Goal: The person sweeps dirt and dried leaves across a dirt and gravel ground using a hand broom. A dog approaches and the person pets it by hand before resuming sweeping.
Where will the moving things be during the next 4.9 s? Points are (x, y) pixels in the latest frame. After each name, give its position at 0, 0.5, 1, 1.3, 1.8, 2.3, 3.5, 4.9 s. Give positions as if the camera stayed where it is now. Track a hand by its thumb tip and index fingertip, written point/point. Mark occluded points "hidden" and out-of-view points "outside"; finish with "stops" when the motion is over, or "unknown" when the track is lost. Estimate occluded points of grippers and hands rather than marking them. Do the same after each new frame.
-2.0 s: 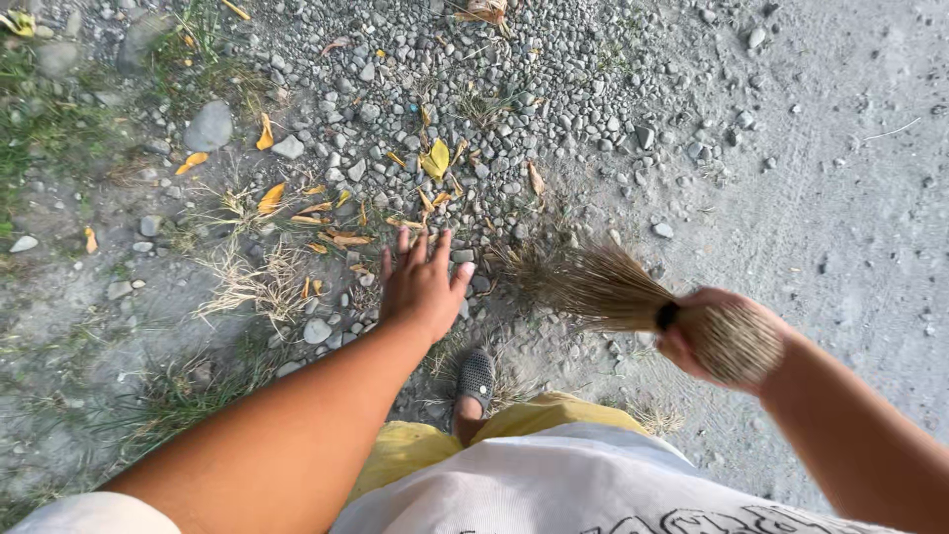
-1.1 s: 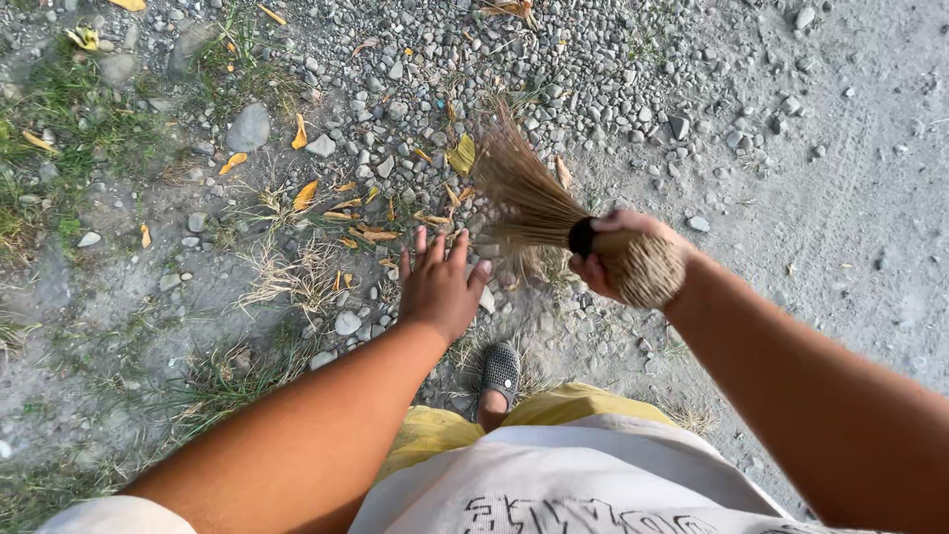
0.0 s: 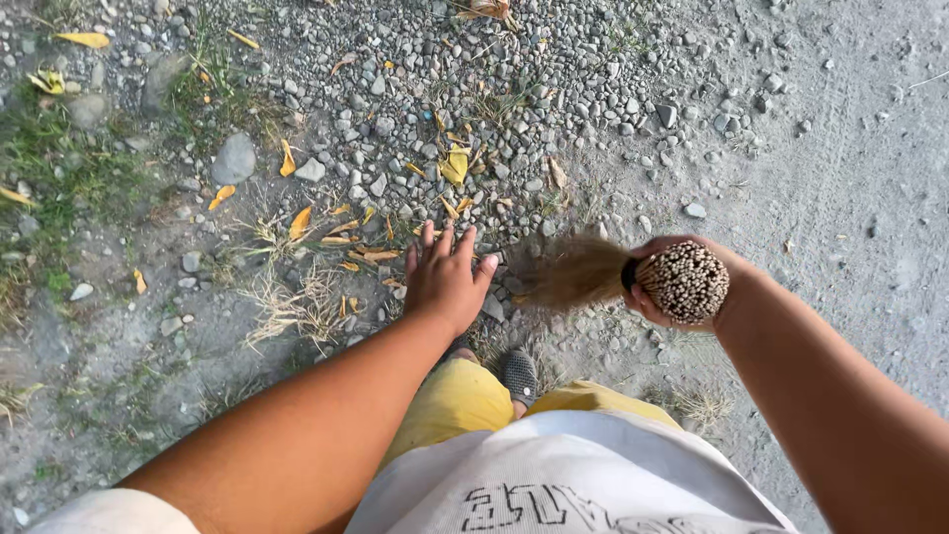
stick hand broom with black band: (618, 274) (604, 270) (593, 253) (513, 206) (578, 198) (647, 98) (553, 24) (351, 303)
left hand: (491, 258)/(467, 227) (468, 221)/(450, 192) (475, 203)/(463, 175) (444, 205)/(432, 179) (451, 180)/(434, 159) (502, 128)/(475, 118) (478, 118)/(457, 126) outside
right hand: (637, 254)/(624, 277) (634, 254)/(619, 277) (615, 255)/(607, 276) (530, 217)/(529, 223) (596, 146)/(579, 156) (682, 73)/(655, 91) (623, 27)/(594, 62) (243, 23)/(231, 42)

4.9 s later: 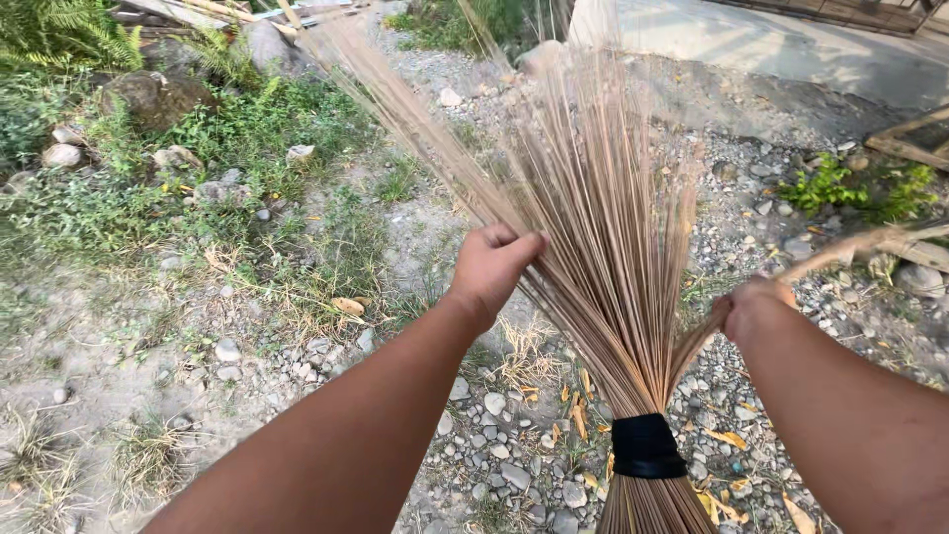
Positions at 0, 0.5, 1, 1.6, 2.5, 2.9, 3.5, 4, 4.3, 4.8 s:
stick hand broom with black band: (615, 341) (606, 293) (663, 367) (680, 347) (427, 448) (520, 478) (608, 433) (689, 381) (677, 341) (700, 321)
left hand: (542, 237)/(532, 256) (613, 204)/(593, 233) (562, 280)/(558, 292) (584, 207)/(612, 221) (407, 362)/(400, 377) (424, 420)/(419, 420) (509, 394)/(505, 399) (552, 329)/(543, 336) (587, 317)/(573, 297) (586, 300)/(571, 277)
right hand: (765, 280)/(749, 277) (615, 181)/(627, 186) (750, 220)/(746, 235) (729, 183)/(700, 210) outside (567, 471)/(556, 479) (625, 438)/(611, 464) (717, 382)/(707, 394) (678, 342)/(673, 358) (707, 311)/(698, 316)

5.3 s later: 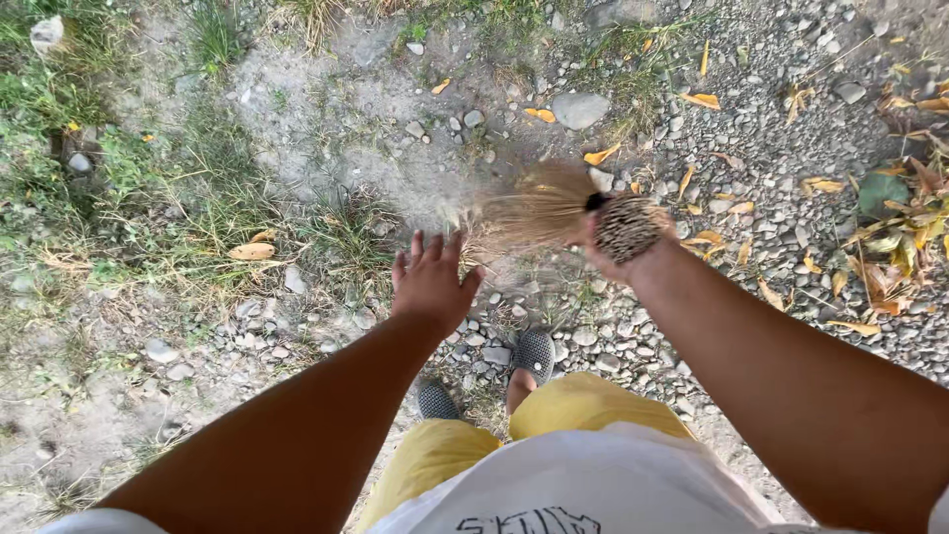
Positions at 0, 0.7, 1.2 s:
stick hand broom with black band: (578, 208) (598, 210) (624, 206)
left hand: (481, 268)/(455, 228) (500, 280)/(479, 237) (490, 307)/(469, 267)
right hand: (617, 194)/(600, 203) (636, 193)/(618, 198) (663, 190)/(639, 197)

